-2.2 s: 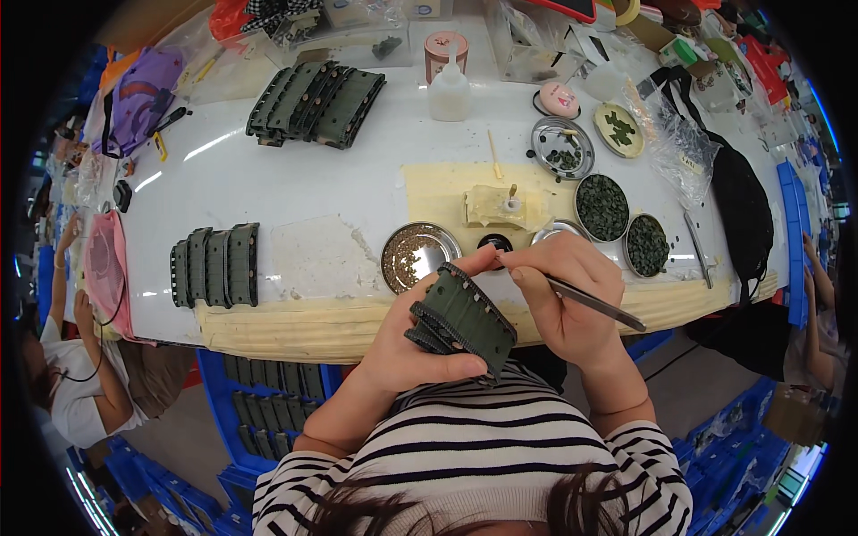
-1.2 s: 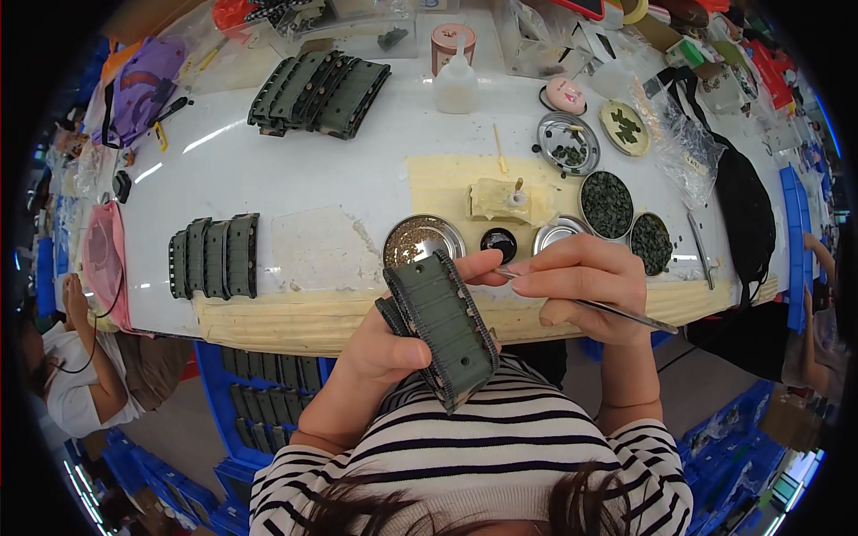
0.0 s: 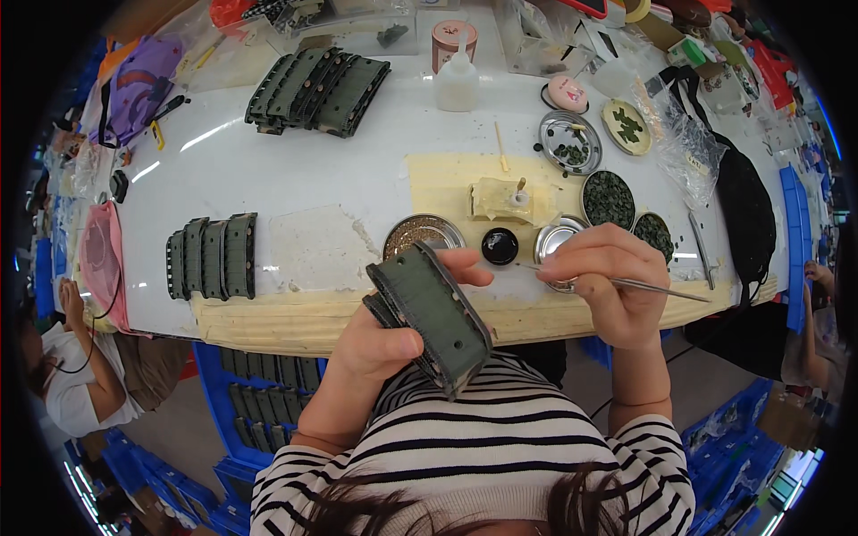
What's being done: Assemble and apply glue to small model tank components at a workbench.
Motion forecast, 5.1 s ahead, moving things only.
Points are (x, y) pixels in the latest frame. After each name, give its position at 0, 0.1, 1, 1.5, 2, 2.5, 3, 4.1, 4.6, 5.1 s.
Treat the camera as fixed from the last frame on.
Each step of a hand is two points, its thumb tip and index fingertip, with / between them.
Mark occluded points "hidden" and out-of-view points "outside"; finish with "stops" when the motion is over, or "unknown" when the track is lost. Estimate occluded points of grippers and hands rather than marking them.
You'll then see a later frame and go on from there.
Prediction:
green camouflage model tank hull: (432, 315) (416, 294) (388, 273) (394, 275) (391, 280) (391, 282) (390, 283) (389, 283) (387, 277) (395, 285)
green camouflage model tank hull: (389, 318) (410, 335) (401, 319) (414, 323) (418, 329) (418, 332) (419, 333) (416, 333) (412, 327) (413, 336)
metal tweezers: (617, 283) (616, 269) (572, 265) (604, 300) (579, 289) (575, 291) (575, 291) (569, 302) (553, 328) (562, 340)
left hand: (409, 342)/(461, 251) (399, 328)/(440, 241) (360, 292)/(387, 230) (387, 302)/(390, 228) (387, 313)/(389, 234) (392, 319)/(390, 237) (394, 321)/(388, 238) (386, 318)/(390, 238) (374, 306)/(388, 235) (374, 325)/(390, 231)
right hand: (554, 284)/(548, 267) (556, 265)/(548, 255) (524, 254)/(526, 246) (544, 296)/(530, 280) (518, 293)/(498, 281) (508, 292)/(492, 281) (508, 291)/(492, 280) (505, 304)/(490, 286) (498, 318)/(478, 297) (506, 348)/(493, 308)

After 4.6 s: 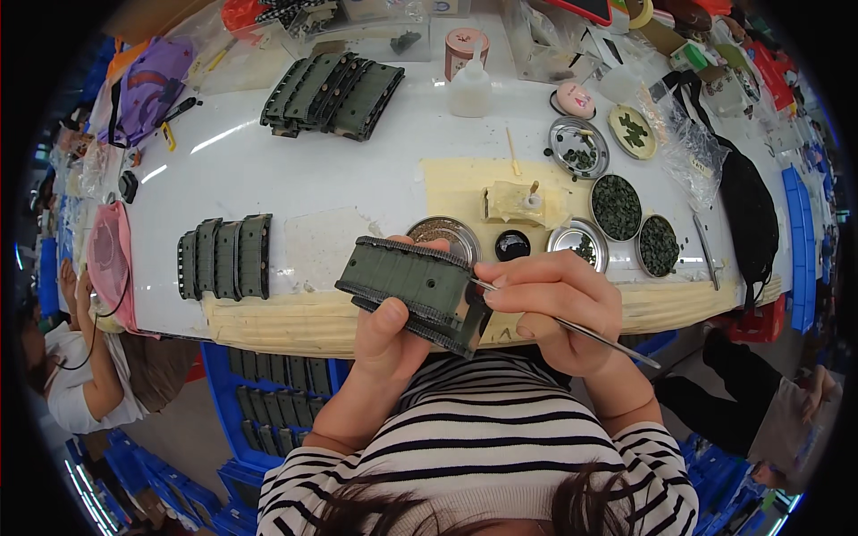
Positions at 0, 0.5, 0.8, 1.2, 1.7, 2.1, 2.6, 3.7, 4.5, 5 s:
green camouflage model tank hull: (405, 277) (414, 284) (419, 285) (424, 283) (426, 281) (428, 281) (431, 282) (430, 285) (444, 267) (445, 266)
green camouflage model tank hull: (429, 326) (430, 335) (440, 341) (446, 342) (448, 340) (448, 345) (450, 345) (453, 349) (457, 322) (453, 316)
metal tweezers: (566, 323) (576, 333) (576, 333) (579, 336) (579, 336) (583, 334) (587, 334) (587, 330) (585, 325) (583, 334)
left hand: (393, 305)/(404, 237) (394, 322)/(407, 233) (397, 324)/(414, 233) (397, 322)/(419, 232) (396, 313)/(424, 236) (391, 307)/(436, 239) (389, 305)/(435, 236) (396, 319)/(428, 234) (370, 261)/(447, 241) (375, 251)/(448, 238)
right hand: (514, 314)/(495, 295) (522, 342)/(511, 304) (525, 349)/(514, 306) (523, 346)/(514, 311) (527, 355)/(512, 307) (538, 356)/(511, 319) (545, 368)/(516, 320) (544, 363)/(517, 317) (558, 372)/(515, 301) (540, 390)/(511, 308)

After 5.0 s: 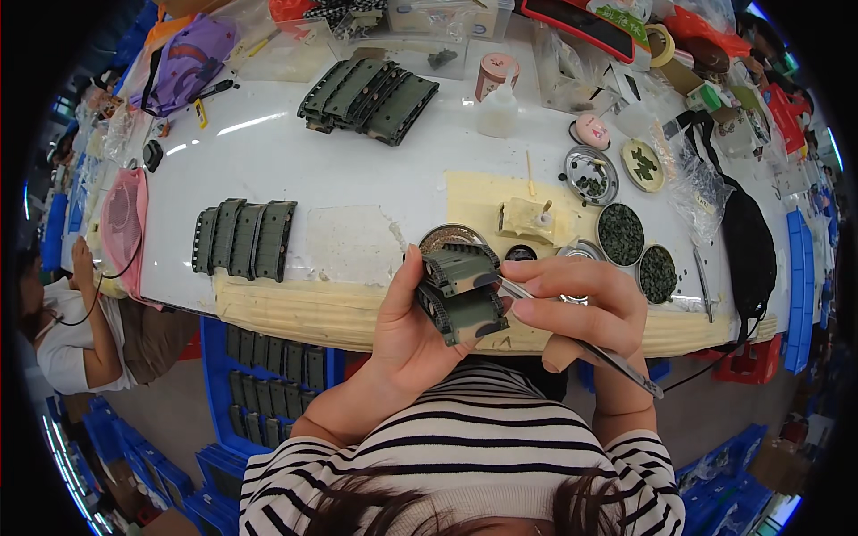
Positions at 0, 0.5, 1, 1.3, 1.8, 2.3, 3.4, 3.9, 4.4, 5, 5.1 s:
green camouflage model tank hull: (460, 268) (424, 287) (478, 255) (464, 268) (457, 272) (387, 272) (372, 264) (421, 266) (454, 297) (465, 302) (465, 302)
green camouflage model tank hull: (464, 312) (416, 324) (318, 222) (333, 236) (346, 240) stops
metal tweezers: (582, 335) (539, 308) (596, 295) (566, 308) (553, 314) (536, 308) (507, 267) (549, 279) (556, 315) stops
left hand: (396, 247)/(466, 243) (446, 332)/(412, 238) (333, 215)/(289, 201) (341, 238)/(300, 209) (351, 256)/(315, 233) (382, 301)/(401, 228) (385, 268)/(359, 216) (435, 274)/(447, 277) (450, 273)/(453, 304) (455, 270)/(459, 306) (456, 269)/(460, 305)
right hand: (539, 383)/(519, 307) (472, 337)/(510, 292) (511, 321)/(572, 294) (490, 319)/(546, 300) (482, 321)/(535, 304) (464, 337)/(506, 289) (466, 267)/(469, 253) (519, 264)/(485, 270) (505, 324)/(491, 295) (509, 332)/(487, 301) (510, 331)/(486, 300)

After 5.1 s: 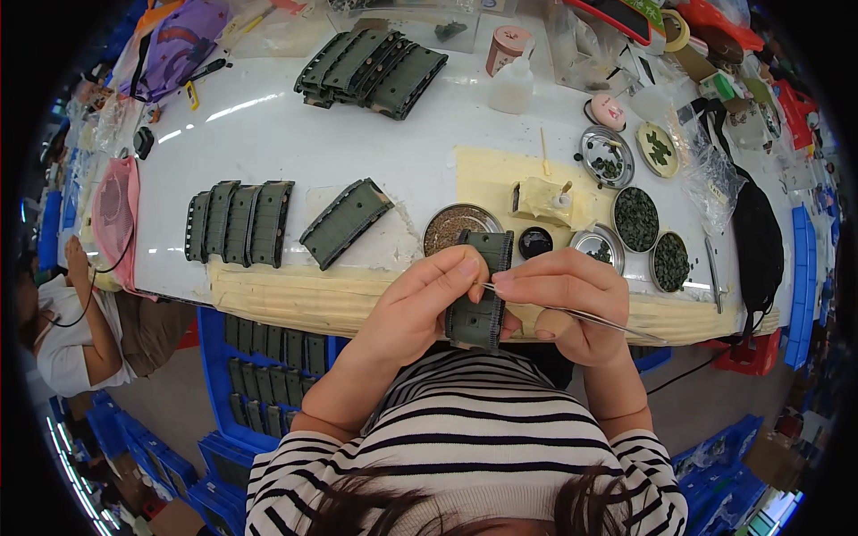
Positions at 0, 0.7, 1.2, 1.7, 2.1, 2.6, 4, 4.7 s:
green camouflage model tank hull: (479, 289) (457, 250) (433, 234) (440, 232) (449, 236) (450, 236) (464, 237) (461, 206)
metal tweezers: (576, 312) (620, 272) (598, 269) (629, 315) (592, 310) (592, 310) (573, 362) (613, 366)
left hand: (469, 253)/(473, 292) (446, 256)/(441, 186) (401, 236)/(395, 177) (419, 238)/(404, 180) (434, 244)/(416, 179) (433, 244)/(418, 181) (437, 246)/(432, 169) (397, 201)/(467, 189)
right hand: (528, 322)/(503, 288) (585, 253)/(567, 250) (562, 250)/(558, 248) (590, 302)/(568, 279) (543, 300)/(523, 281) (541, 297)/(523, 281) (512, 361)/(512, 311) (565, 374)/(564, 326)

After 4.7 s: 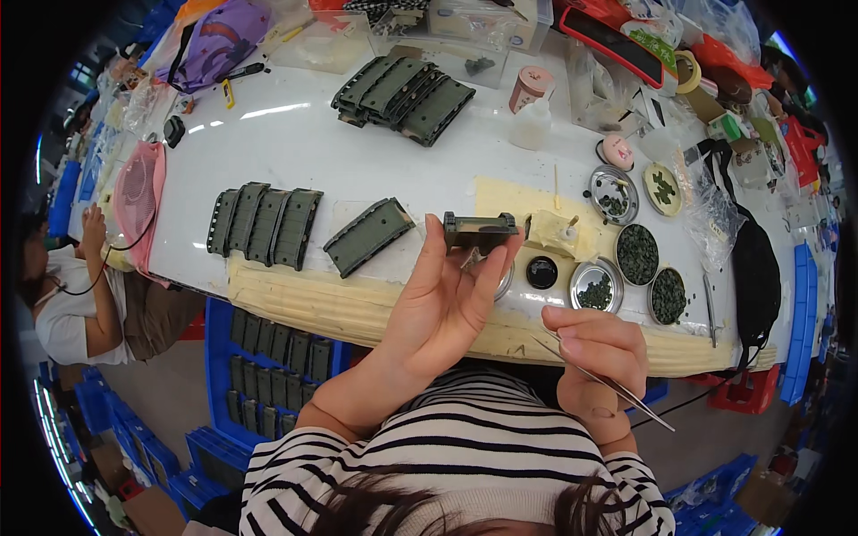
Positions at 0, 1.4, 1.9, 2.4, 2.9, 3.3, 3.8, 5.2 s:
green camouflage model tank hull: (479, 230) (485, 251) (485, 255) (485, 258) (484, 258) (486, 247) (482, 234) (483, 258)
metal tweezers: (606, 379) (579, 350) (575, 355) (572, 359) (572, 360) (583, 343) (602, 337) (643, 265)
thin glue applicator needle: (572, 222) (572, 222) (572, 222) (572, 222) (572, 222) (572, 222) (572, 222) (600, 225)
left hand: (421, 221)/(485, 216) (429, 238)/(477, 234) (434, 241)/(478, 235) (425, 246)/(474, 239) (434, 248)/(474, 236) (432, 240)/(483, 232) (428, 225)/(487, 220) (438, 246)/(510, 255)
right hand: (562, 384)/(564, 341) (523, 326)/(534, 288) (534, 326)/(530, 287) (529, 325)/(530, 288) (525, 328)/(531, 287) (520, 312)/(538, 276) (538, 310)/(559, 274) (598, 233)/(616, 217)

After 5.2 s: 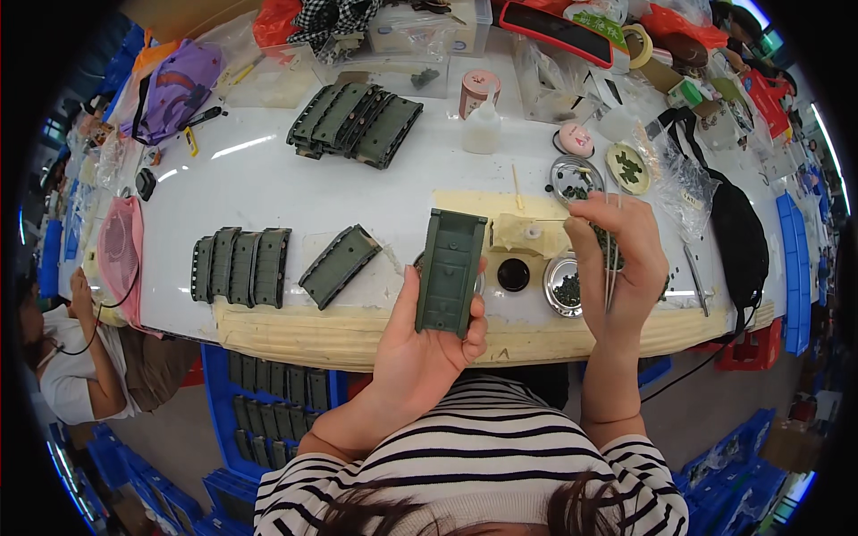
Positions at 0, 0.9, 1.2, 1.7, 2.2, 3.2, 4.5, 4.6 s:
green camouflage model tank hull: (450, 271) (467, 276) (464, 275) (434, 297) (458, 298) (466, 304) (476, 314) (476, 313)
metal tweezers: (611, 252) (578, 257) (605, 273) (579, 261) (633, 253) (634, 283) (552, 358) (551, 360)
thin glue applicator needle: (560, 220) (531, 229) (559, 230) (544, 223) stops
left hand: (404, 266)/(478, 263) (420, 268)/(495, 265) (416, 269)/(490, 265) (456, 339)/(457, 278) (459, 305)/(468, 270) (474, 311)/(475, 274) (486, 329)/(478, 298) (486, 328)/(478, 297)
right hand: (561, 227)/(576, 209) (525, 234)/(542, 215) (552, 230)/(570, 216) (556, 230)/(565, 204) (623, 233)/(628, 228) (592, 262)/(595, 242) (527, 295)/(529, 271) (526, 299)/(527, 274)

